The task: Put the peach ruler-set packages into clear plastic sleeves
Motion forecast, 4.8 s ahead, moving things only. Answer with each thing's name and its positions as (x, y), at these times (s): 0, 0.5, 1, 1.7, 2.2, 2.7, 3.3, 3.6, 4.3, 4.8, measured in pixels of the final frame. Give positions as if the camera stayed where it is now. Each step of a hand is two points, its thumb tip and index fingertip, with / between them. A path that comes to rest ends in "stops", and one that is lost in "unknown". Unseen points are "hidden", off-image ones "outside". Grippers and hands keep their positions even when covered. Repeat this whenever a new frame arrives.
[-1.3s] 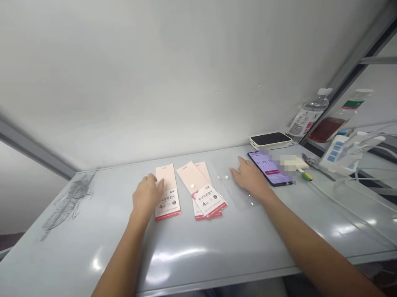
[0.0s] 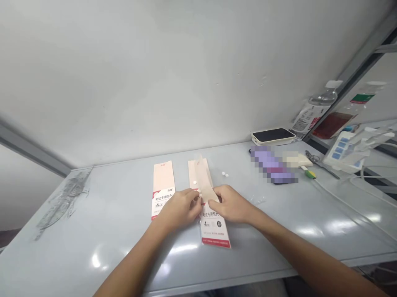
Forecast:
peach ruler-set card: (210, 203) (209, 205) (207, 196) (196, 184) (165, 185) stops
peach ruler-set card: (192, 174) (192, 174) (192, 174) (192, 174) (192, 174) (198, 185) (205, 192) (209, 197) (212, 203) (207, 197)
clear plastic sleeve with snap: (210, 203) (209, 205) (207, 196) (221, 185) (244, 184) stops
clear plastic sleeve with snap: (192, 174) (192, 174) (192, 174) (192, 174) (192, 174) (198, 185) (205, 192) (209, 197) (212, 203) (207, 197)
left hand: (200, 201)/(198, 209) (198, 202)/(195, 209) (196, 193)/(196, 198) (180, 174)/(180, 184) (185, 182)/(175, 185) (187, 189)/(186, 198) (195, 194)/(196, 199) (197, 198)/(193, 209) (198, 201)/(195, 212) (194, 196)/(192, 205)
right hand: (211, 203)/(212, 211) (209, 204)/(213, 209) (205, 196)/(206, 204) (217, 171)/(219, 178) (241, 171)/(243, 167) (213, 178)/(215, 181) (208, 200)/(204, 203) (214, 202)/(209, 207) (214, 204)/(213, 209) (208, 201)/(210, 206)

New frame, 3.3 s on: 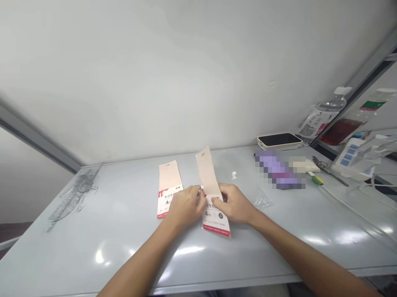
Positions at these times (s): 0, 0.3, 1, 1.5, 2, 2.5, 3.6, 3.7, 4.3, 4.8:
peach ruler-set card: (212, 192) (215, 196) (219, 202) (213, 197) (212, 178) (186, 178) (172, 185) (171, 185) (167, 173) (204, 181)
clear plastic sleeve with snap: (212, 192) (215, 196) (219, 202) (213, 197) (211, 175) (234, 172) (250, 184) (250, 183) (246, 173) (214, 166)
left hand: (201, 194)/(201, 199) (203, 197)/(198, 208) (204, 201)/(200, 211) (200, 196)/(197, 205) (197, 182)/(202, 185) (177, 174)/(176, 182) (175, 186)/(161, 192) (174, 185)/(160, 189) (169, 172)/(165, 176) (199, 187)/(197, 196)
right hand: (214, 200)/(209, 203) (220, 203)/(214, 207) (220, 205)/(219, 209) (213, 201)/(216, 206) (213, 183)/(210, 187) (237, 160)/(235, 171) (239, 175)/(253, 179) (240, 173)/(253, 175) (248, 168)/(248, 164) (227, 174)/(218, 164)

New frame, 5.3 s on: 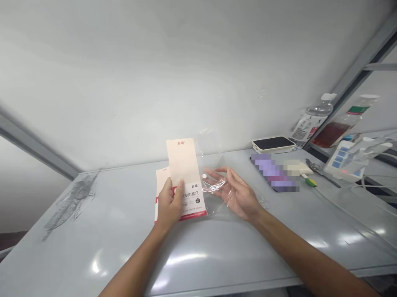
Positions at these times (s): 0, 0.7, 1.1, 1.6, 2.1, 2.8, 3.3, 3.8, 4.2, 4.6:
peach ruler-set card: (186, 179) (185, 179) (189, 180) (195, 192) (199, 199) (191, 185) (188, 182) (196, 187) (201, 187) (205, 186)
clear plastic sleeve with snap: (214, 174) (216, 175) (216, 176) (226, 169) (235, 171) (217, 183) (213, 185) (203, 187) (205, 185) (207, 184)
left hand: (184, 183)/(186, 181) (182, 182)/(185, 183) (186, 183)/(189, 179) (191, 187)/(194, 191) (198, 193)/(197, 200) (188, 185)/(187, 187) (185, 183)/(184, 181) (184, 182)/(190, 180) (193, 188)/(189, 196) (193, 190)/(190, 199)
right hand: (227, 171)/(218, 171) (221, 175)/(211, 166) (222, 174)/(210, 165) (235, 164)/(226, 154) (246, 155)/(233, 148) (222, 172)/(208, 168) (216, 177)/(202, 176) (208, 187)/(197, 185) (210, 189)/(202, 188) (208, 188)/(205, 190)

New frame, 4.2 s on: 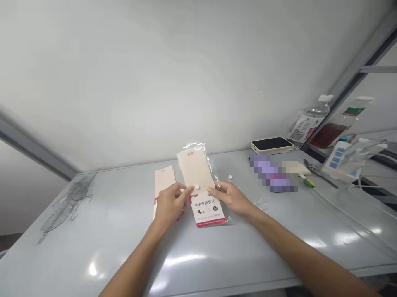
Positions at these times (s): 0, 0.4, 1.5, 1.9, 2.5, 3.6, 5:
peach ruler-set card: (164, 183) (164, 183) (164, 183) (164, 183) (167, 194) (192, 196) (185, 185)
peach ruler-set card: (200, 187) (204, 187) (204, 195) (202, 195) (189, 177) stops
clear plastic sleeve with snap: (247, 186) (247, 186) (247, 186) (247, 186) (247, 189) (223, 184) (219, 190)
clear plastic sleeve with snap: (204, 186) (205, 185) (205, 194) (203, 194) (189, 177) stops
left hand: (192, 188)/(188, 197) (192, 191)/(189, 200) (197, 192)/(200, 199) (197, 191)/(195, 196) (172, 192)/(156, 195) (191, 190)/(190, 193) (184, 186)/(183, 185)
right hand: (209, 189)/(201, 189) (207, 189)/(204, 190) (207, 191)/(203, 198) (205, 193)/(207, 204) (234, 177)/(249, 178) (223, 184)/(224, 186) (219, 175)/(204, 171)

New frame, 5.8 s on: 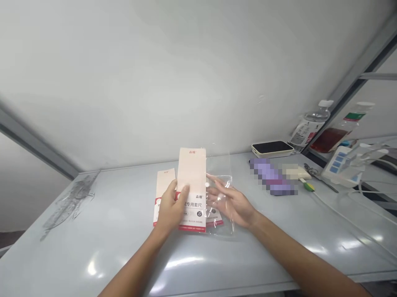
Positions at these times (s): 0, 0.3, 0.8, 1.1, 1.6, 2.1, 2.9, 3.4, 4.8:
peach ruler-set card: (163, 188) (163, 188) (163, 188) (163, 188) (163, 188) (163, 188) (163, 188) hidden (197, 186)
peach ruler-set card: (192, 190) (198, 194) (205, 200) (204, 199) (208, 201) (208, 202) (207, 199) (213, 228) (213, 228)
clear plastic sleeve with snap: hidden hidden (246, 196) (246, 196) (246, 196) (246, 196) (246, 196) (239, 199) (229, 183)
clear plastic sleeve with snap: (219, 194) (217, 195) (217, 197) (209, 198) (208, 199) (208, 200) (207, 199) (213, 228) (213, 228)
left hand: (189, 187)/(190, 182) (195, 190)/(196, 185) (195, 191)/(194, 204) (196, 194)/(189, 202) (199, 198)/(196, 211) (200, 195)/(200, 198) (194, 192)/(191, 202) unknown
right hand: (216, 181)/(205, 173) (214, 184)/(204, 175) (216, 181)/(206, 183) (209, 191)/(201, 188) (204, 195)/(199, 198) (210, 190)/(201, 192) (208, 189)/(205, 189) (224, 180)/(226, 176) (229, 180)/(231, 183)

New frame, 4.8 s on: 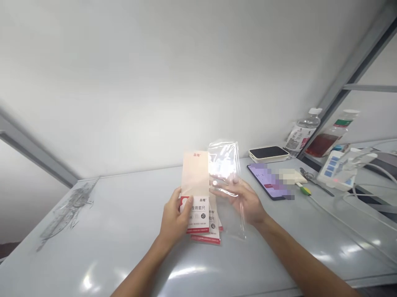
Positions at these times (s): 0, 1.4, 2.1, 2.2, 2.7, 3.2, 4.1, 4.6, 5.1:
peach ruler-set card: (196, 191) (198, 196) (201, 200) (202, 202) (206, 201) (206, 204) (204, 208) (207, 210) (204, 207)
clear plastic sleeve with snap: (226, 189) (217, 199) (208, 200) (208, 201) (207, 201) (207, 202) (204, 207) (206, 210) (204, 208)
left hand: (194, 198)/(192, 191) (189, 193)/(192, 202) (189, 197)/(185, 209) (190, 200)/(185, 211) (190, 202)/(187, 212) (197, 202)/(191, 206) (197, 201)/(200, 209) (193, 200)/(183, 210) (193, 205)/(192, 214)
right hand: (228, 186)/(230, 188) (214, 190)/(205, 191) (209, 200)/(201, 203) (208, 201)/(200, 204) (205, 202)/(197, 203) (205, 210)/(195, 205) (202, 213)/(196, 213) (214, 198)/(231, 211) (210, 198)/(218, 204)

